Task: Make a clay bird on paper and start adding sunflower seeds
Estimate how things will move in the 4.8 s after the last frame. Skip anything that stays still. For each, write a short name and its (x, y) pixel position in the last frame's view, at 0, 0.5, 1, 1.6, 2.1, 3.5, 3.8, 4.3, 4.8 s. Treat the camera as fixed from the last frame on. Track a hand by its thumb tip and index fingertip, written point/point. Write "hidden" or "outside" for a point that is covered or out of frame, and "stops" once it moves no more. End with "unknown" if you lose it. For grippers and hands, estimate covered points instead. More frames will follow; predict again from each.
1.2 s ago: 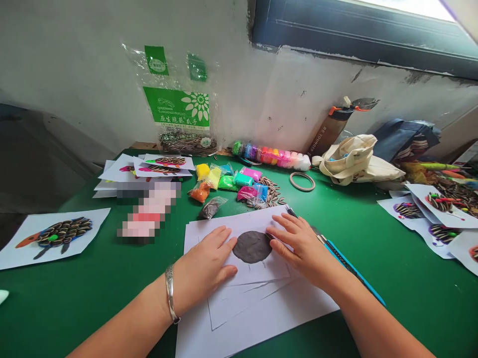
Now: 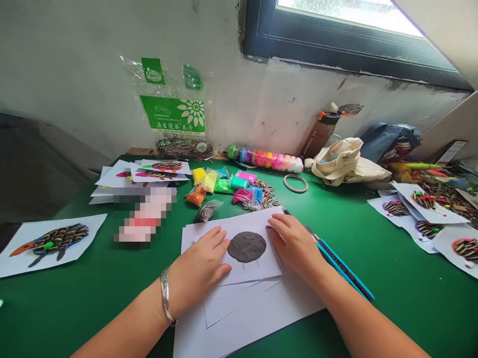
left hand: (225, 263)/(233, 244) (228, 264)/(235, 245) (226, 266)/(233, 245) (227, 268)/(233, 243) (232, 271)/(238, 245) (232, 270)/(239, 242) (232, 270)/(239, 242) (228, 269)/(236, 240) (230, 283)/(241, 251)
right hand: (273, 229)/(266, 226) (243, 275)/(236, 246) (238, 280)/(231, 246) (239, 274)/(236, 239) (240, 274)/(238, 237) (241, 275)/(242, 235) (248, 262)/(250, 225) (261, 251)/(253, 241) (263, 270)/(249, 254)

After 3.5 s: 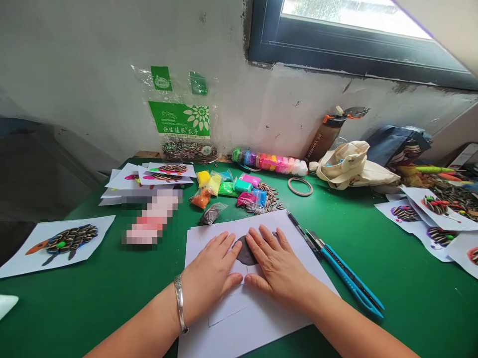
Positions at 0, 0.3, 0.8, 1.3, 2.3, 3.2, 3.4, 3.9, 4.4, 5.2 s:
left hand: (236, 273)/(243, 246) (236, 274)/(243, 245) (232, 272)/(240, 243) (234, 286)/(245, 255) (239, 287)/(246, 251) stops
right hand: (245, 279)/(246, 238) (252, 266)/(254, 228) (265, 255)/(257, 245) (268, 274)/(254, 258) (256, 273)/(251, 239) (253, 271)/(251, 241) (254, 271)/(250, 243) (253, 268)/(249, 241) (257, 263)/(254, 240) (264, 261)/(258, 240)

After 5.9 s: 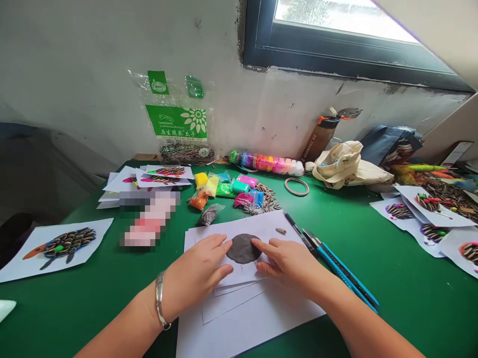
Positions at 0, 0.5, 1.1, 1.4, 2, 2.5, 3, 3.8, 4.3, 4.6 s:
magenta clay in clear bag: (243, 200) (243, 200) (243, 200) (243, 200) (241, 200) (219, 238) (222, 243) (212, 228) stops
left hand: (228, 267)/(233, 245) (225, 266)/(227, 261) (222, 272)/(226, 261) (221, 272)/(227, 260) (225, 258)/(231, 247) (226, 240)/(226, 249) (229, 246)/(223, 261) (218, 229)/(211, 247) (218, 229)/(213, 246) (217, 230)/(216, 246)
right hand: (261, 265)/(253, 243) (260, 267)/(251, 243) (258, 220)/(253, 216) (256, 202)/(256, 195) (250, 196)/(249, 195) (229, 229)/(231, 233) (231, 233)/(232, 245) (243, 181)/(246, 176) (225, 176)/(226, 175) (212, 178)/(212, 176)

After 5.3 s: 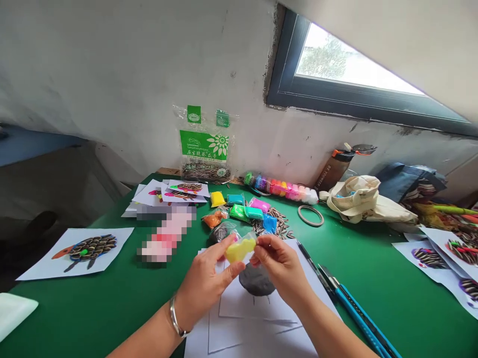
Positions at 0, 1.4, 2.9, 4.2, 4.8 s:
pale yellow clay in clear bag: (240, 250) (235, 275) (234, 281) stops
left hand: (244, 260)/(238, 237) (244, 262)/(245, 274) (250, 266)/(247, 283) (252, 268)/(246, 283) (252, 273)/(246, 285)
right hand: (252, 248)/(254, 249) (249, 266)/(252, 269) (253, 278)/(249, 282) (250, 273)/(248, 284) (250, 277)/(246, 285)

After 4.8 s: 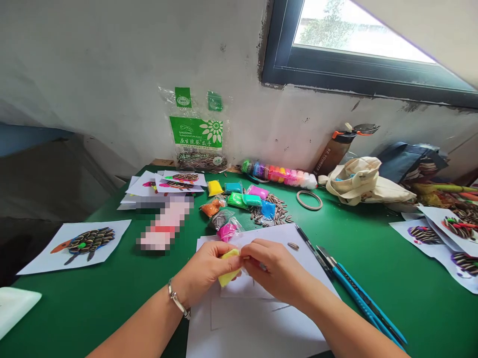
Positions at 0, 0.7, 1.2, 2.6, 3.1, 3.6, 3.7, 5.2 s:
pale yellow clay in clear bag: (229, 266) (229, 259) (230, 259) (230, 263) (233, 263) (231, 264) (231, 264) (240, 249)
left hand: (249, 258)/(244, 269) (248, 249)/(239, 262) (244, 245)/(241, 262) (242, 241)/(243, 260) (242, 239)/(240, 261) (241, 239)/(240, 264) (240, 239)/(242, 259) (249, 256)/(243, 261)
right hand: (247, 261)/(244, 269) (251, 251)/(247, 250) (247, 246)/(244, 253) (251, 258)/(244, 264) (248, 251)/(243, 248) (246, 258)/(247, 269) (246, 259)/(248, 268) (245, 253)/(242, 259)

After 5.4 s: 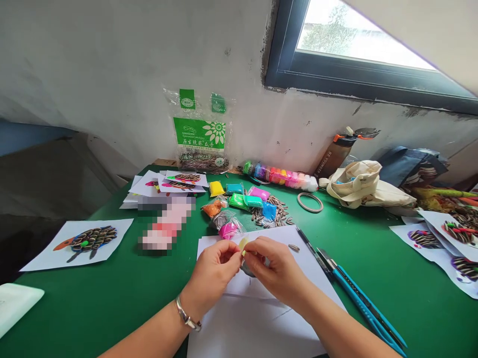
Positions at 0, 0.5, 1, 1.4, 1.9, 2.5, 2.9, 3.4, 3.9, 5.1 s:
pale yellow clay in clear bag: (241, 248) (243, 247) (243, 248) (237, 259) (238, 264) (235, 272) (234, 275) (234, 276) (233, 268) (224, 238)
left hand: (247, 253)/(243, 260) (245, 254)/(245, 261) (244, 259)/(249, 260) (254, 262)/(244, 267) (250, 258)/(241, 261) (253, 262)/(244, 270) (252, 258)/(240, 273) (252, 256)/(242, 274) (248, 248)/(239, 265) (258, 259)/(262, 262)
right hand: (248, 255)/(247, 267) (251, 255)/(249, 251) (253, 255)/(247, 250) (245, 264)/(244, 256) (253, 258)/(246, 255) (249, 262)/(247, 269) (251, 263)/(247, 272) (250, 261)/(248, 273) (247, 256)/(246, 258) (252, 261)/(243, 266)

